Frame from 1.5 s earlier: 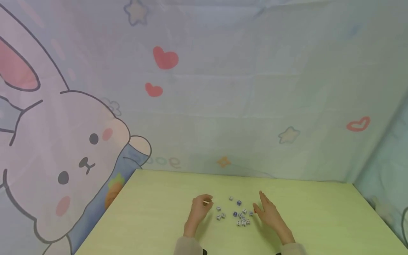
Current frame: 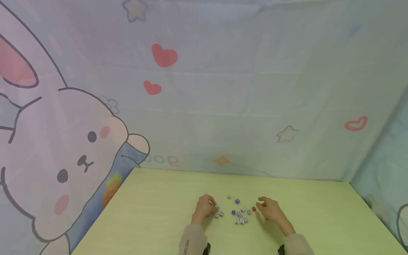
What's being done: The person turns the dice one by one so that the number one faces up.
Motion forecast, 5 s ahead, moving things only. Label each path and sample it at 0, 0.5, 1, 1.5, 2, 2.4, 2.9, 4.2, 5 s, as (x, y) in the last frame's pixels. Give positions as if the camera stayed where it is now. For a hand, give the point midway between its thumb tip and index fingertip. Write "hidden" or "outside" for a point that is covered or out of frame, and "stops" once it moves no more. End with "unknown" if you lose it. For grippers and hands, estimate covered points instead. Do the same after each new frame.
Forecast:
right hand: (253, 197) (250, 203) (248, 206) (248, 204) (251, 203) stops

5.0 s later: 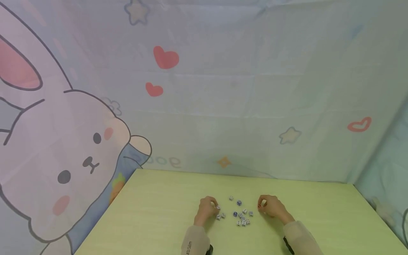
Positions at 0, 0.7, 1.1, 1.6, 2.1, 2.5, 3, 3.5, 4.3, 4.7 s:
right hand: (254, 203) (255, 202) (257, 201) (259, 200) (246, 207) stops

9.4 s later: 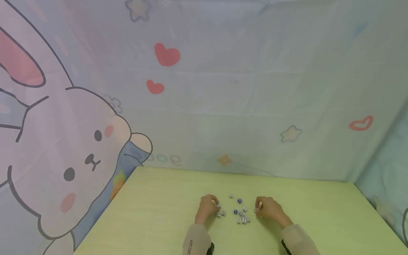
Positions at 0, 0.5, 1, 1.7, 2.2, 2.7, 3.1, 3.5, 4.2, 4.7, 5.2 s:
white die: (256, 210) (258, 209) (262, 203) (261, 202) hidden hidden hidden hidden hidden hidden hidden
right hand: (252, 206) (253, 205) (258, 200) (256, 198) (251, 198) (240, 205) stops

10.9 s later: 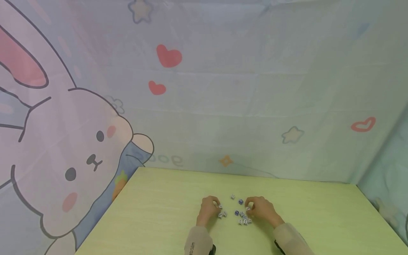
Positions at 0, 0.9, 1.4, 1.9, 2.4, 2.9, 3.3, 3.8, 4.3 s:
white die: (248, 209) (249, 209) (251, 207) (255, 197) (256, 200) (256, 202) hidden hidden hidden
right hand: (242, 205) (244, 205) (245, 204) (249, 195) (250, 196) (251, 198) (249, 195) (238, 196) (237, 198)

